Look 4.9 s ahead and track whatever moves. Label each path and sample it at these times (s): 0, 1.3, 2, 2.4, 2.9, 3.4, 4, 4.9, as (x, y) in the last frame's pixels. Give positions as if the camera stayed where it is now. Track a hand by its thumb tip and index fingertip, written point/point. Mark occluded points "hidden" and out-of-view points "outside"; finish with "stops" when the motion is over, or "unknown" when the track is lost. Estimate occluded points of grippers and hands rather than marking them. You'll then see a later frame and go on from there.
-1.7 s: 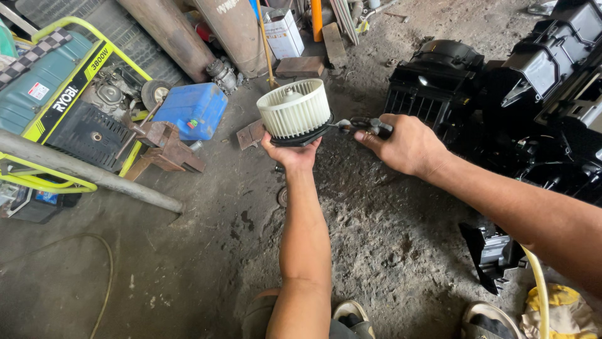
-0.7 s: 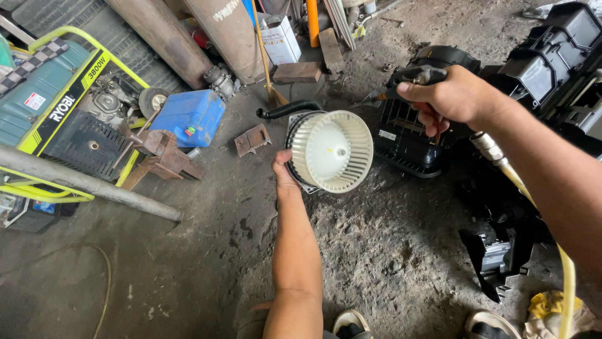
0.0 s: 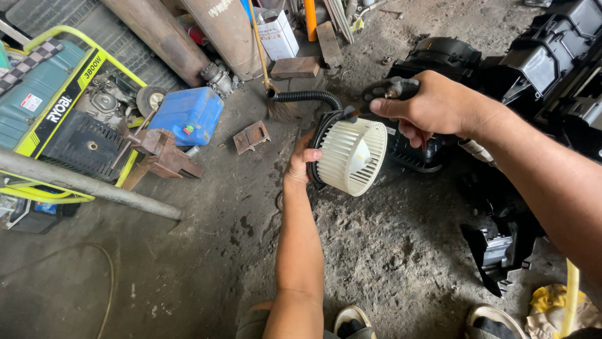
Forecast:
blower motor with white fan wheel: (346, 153) (317, 141) (286, 124) (283, 116) (290, 116) (285, 130) (329, 153) (341, 152)
black air blow gun with yellow hose: (392, 90) (414, 70) (388, 108) (368, 149) (364, 149) (392, 112) (416, 76) (391, 101)
left hand: (316, 153)/(332, 130) (277, 144)/(293, 115) (250, 148)/(260, 116) (256, 147)/(264, 119) (258, 145)/(270, 116) (248, 152)/(266, 124) (280, 154)/(301, 129) (302, 152)/(319, 122)
right hand: (374, 105)/(395, 126) (394, 84)/(421, 111) (368, 123)/(401, 143) (347, 163)/(371, 159) (343, 164)/(369, 152) (374, 125)/(403, 145) (394, 90)/(421, 115) (363, 118)/(401, 140)

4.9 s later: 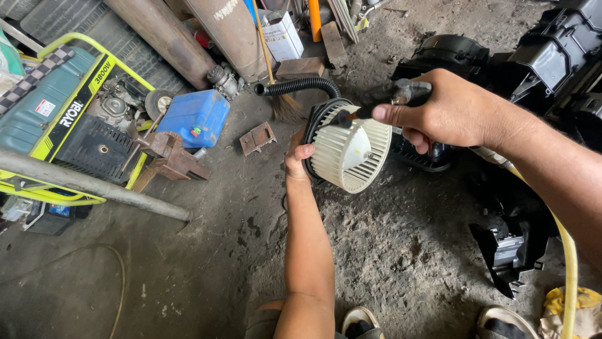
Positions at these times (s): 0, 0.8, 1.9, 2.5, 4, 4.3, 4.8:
blower motor with white fan wheel: (347, 147) (318, 117) (320, 118) (330, 118) (320, 118) (323, 118) (325, 119)
black air blow gun with yellow hose: (400, 94) (371, 148) (407, 82) (410, 77) (421, 100) (419, 98) (420, 77)
left hand: (307, 148)/(325, 117) (290, 123)/(298, 108) (288, 133)/(299, 114) (296, 134)/(307, 113) (283, 138)/(296, 114) stops
right hand: (370, 112)/(410, 135) (351, 166)/(367, 166) (384, 102)/(417, 122) (389, 93)/(417, 113) (407, 122)/(450, 144) (401, 120)/(441, 142) (394, 98)/(429, 123)

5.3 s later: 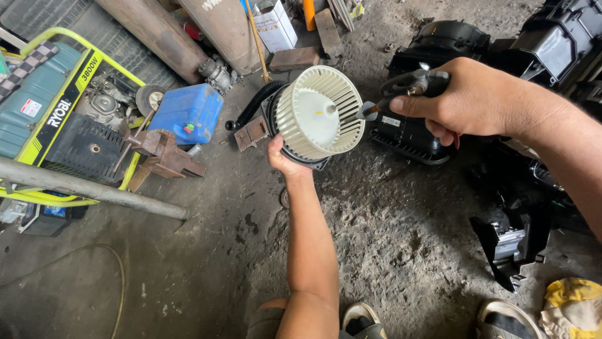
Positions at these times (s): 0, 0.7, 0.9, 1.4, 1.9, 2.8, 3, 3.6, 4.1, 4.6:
blower motor with white fan wheel: (317, 114) (325, 125) (326, 126) (314, 115) (294, 110) (355, 130) (384, 152) (449, 203) (433, 193) (433, 193)
black air blow gun with yellow hose: (414, 85) (398, 81) (400, 91) (400, 107) (378, 134) (465, 69) (439, 111) (530, 119) (465, 141) (465, 122)
left hand: (277, 137)/(290, 113) (278, 142)/(292, 116) (280, 143)/(292, 117) (271, 140)/(283, 112) (268, 139)/(281, 111) (319, 131)/(328, 104) (384, 137)/(374, 114) (474, 232)/(472, 192) (445, 155)/(442, 151) (424, 144)/(428, 144)
right hand: (394, 106)/(430, 128) (371, 104)/(414, 128) (374, 109)/(406, 122) (383, 129)/(422, 146) (362, 155)/(387, 149) (440, 92)/(460, 100) (433, 138)/(466, 151) (511, 141)/(565, 165) (453, 160)/(482, 169) (455, 137)/(465, 138)

